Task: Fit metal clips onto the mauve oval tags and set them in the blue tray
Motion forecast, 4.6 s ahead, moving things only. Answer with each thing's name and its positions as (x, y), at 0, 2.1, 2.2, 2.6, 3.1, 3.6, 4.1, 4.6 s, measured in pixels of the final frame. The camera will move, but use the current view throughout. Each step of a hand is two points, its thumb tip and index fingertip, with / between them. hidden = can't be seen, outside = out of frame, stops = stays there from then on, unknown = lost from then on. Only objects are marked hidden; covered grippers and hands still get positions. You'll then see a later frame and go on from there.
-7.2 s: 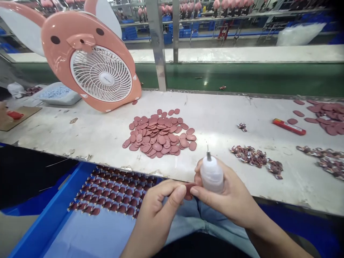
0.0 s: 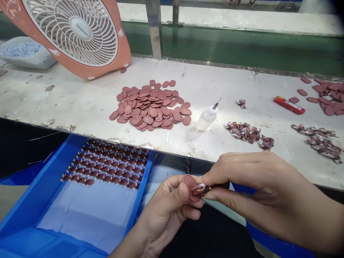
mauve oval tag: (191, 188) (188, 207) (184, 193) (186, 181) (183, 178) (175, 177) (173, 177) (178, 180)
small dark and silver metal clip: (200, 189) hidden hidden (196, 188) (191, 185) (177, 175) (176, 177) (181, 180)
left hand: (187, 183)/(192, 189) (200, 228)/(194, 204) (192, 209)/(193, 193) (187, 182)/(192, 184) (185, 181)/(189, 180) (165, 172)/(182, 174) (165, 174)/(180, 181) (173, 176)/(185, 182)

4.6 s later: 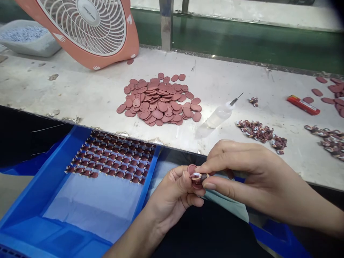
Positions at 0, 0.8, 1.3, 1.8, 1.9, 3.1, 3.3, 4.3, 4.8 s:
mauve oval tag: (195, 176) (197, 175) (201, 178) (198, 173) (198, 172) (186, 176) (186, 171) (87, 186) (92, 184)
small dark and silver metal clip: (199, 177) (203, 178) (208, 185) (205, 178) (205, 177) (188, 176) (189, 173) (90, 183) (94, 182)
left hand: (191, 172)/(200, 179) (197, 170)/(201, 176) (197, 174)/(203, 178) (196, 169)/(203, 176) (196, 169)/(202, 175) (178, 172)/(191, 176) (170, 162)/(190, 171) (96, 178)/(95, 178) (98, 181)/(93, 180)
right hand: (203, 181)/(193, 180) (207, 181)/(202, 182) (213, 188)/(204, 185) (207, 180)/(202, 183) (207, 179)/(198, 177) (196, 180)/(188, 174) (194, 176)/(187, 171) unknown

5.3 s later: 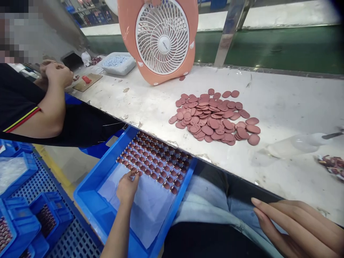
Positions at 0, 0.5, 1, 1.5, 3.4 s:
translucent glue bottle with needle tip: (296, 145) (296, 145) (321, 162) (330, 167) outside
mauve oval tag: (133, 175) (141, 171) stops
mauve oval tag: hidden hidden (209, 155) (231, 135) (295, 212)
left hand: (138, 173)/(135, 171) (181, 149)/(176, 138) (202, 157)/(211, 154) (230, 139)/(233, 139) (304, 223)/(291, 199)

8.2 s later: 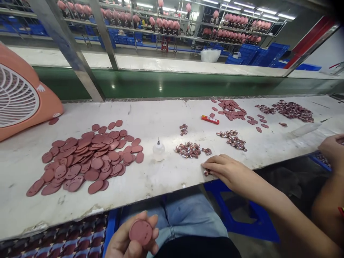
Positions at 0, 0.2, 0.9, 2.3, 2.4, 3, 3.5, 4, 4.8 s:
mauve oval tag: hidden (149, 234) (152, 248) (145, 256) (144, 256) (130, 257) outside (91, 250) outside
small dark and silver metal clip: (206, 172) (206, 178) (157, 243) outside outside outside outside outside outside
right hand: (212, 169)/(202, 169) (205, 181)/(202, 179) (164, 245)/(157, 253) outside outside outside outside outside (140, 238)/(126, 246)

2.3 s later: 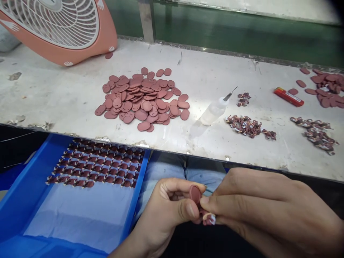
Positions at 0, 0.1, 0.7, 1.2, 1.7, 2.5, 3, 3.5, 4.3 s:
translucent glue bottle with needle tip: (214, 112) (214, 112) (214, 112) (214, 112) (214, 112) (214, 112) (214, 112) (212, 116) (199, 162)
mauve oval tag: (196, 195) (194, 194) (179, 189) (169, 186) (145, 168) (90, 194) (88, 192) stops
small dark and silver metal clip: (208, 217) (205, 217) (185, 200) (171, 191) (133, 185) (91, 191) (90, 190) (83, 190) (83, 190)
mauve oval tag: hidden hidden hidden hidden hidden hidden hidden (144, 127) (181, 188)
left hand: (203, 209)/(203, 206) (201, 206)/(201, 204) (176, 190)/(187, 190) (163, 180)/(177, 187) (146, 189)/(144, 183) (93, 192)/(90, 193) (94, 189)/(90, 190) (146, 151)/(138, 133) (180, 189)/(182, 186)
right hand: (215, 214)/(197, 217) (213, 214)/(196, 219) (197, 209)/(177, 200) (181, 196)/(167, 188) (157, 185)/(146, 181) (178, 178)/(169, 178) (190, 171)/(179, 169) (200, 120)/(215, 103) (176, 182)/(181, 164)

